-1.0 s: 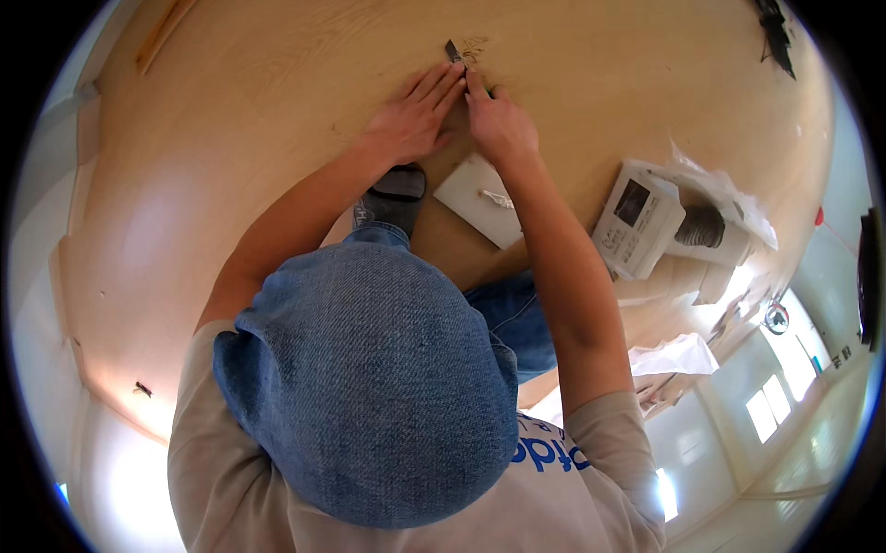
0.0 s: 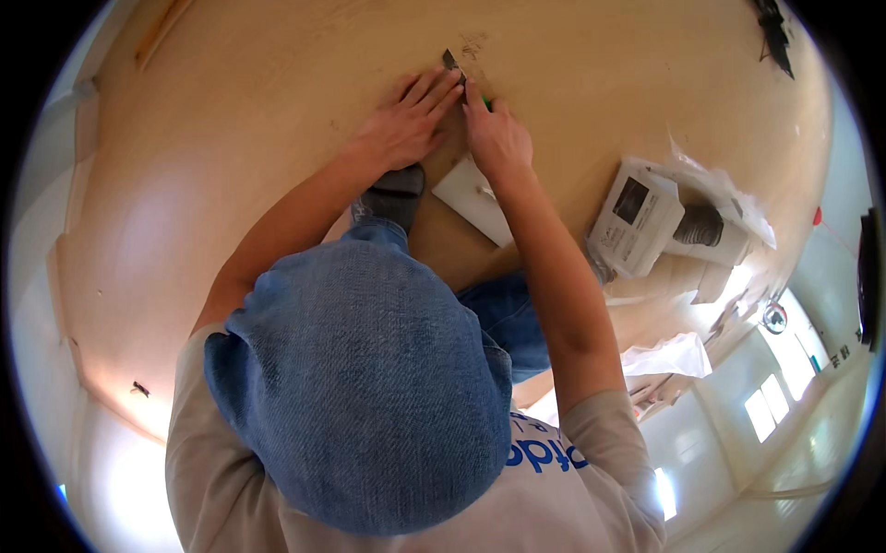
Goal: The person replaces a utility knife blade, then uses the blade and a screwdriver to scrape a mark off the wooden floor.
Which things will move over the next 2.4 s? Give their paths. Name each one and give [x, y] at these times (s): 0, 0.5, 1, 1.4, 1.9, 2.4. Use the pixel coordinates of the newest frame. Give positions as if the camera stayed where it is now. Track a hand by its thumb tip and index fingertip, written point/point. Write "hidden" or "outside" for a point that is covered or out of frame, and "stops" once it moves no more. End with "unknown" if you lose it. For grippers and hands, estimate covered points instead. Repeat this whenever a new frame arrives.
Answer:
green-handled utility knife: [469, 86] [471, 63] [535, 108] stops
left hand: [443, 133]/[458, 85] [451, 115]/[467, 64] [445, 107]/[453, 61] [477, 178]/[492, 137] [467, 131]/[471, 86] [460, 124]/[464, 86]
right hand: [465, 110]/[473, 84] [470, 86]/[478, 64] [523, 110]/[550, 99] [529, 115]/[548, 106] [530, 111]/[547, 101] [522, 116]/[540, 107]

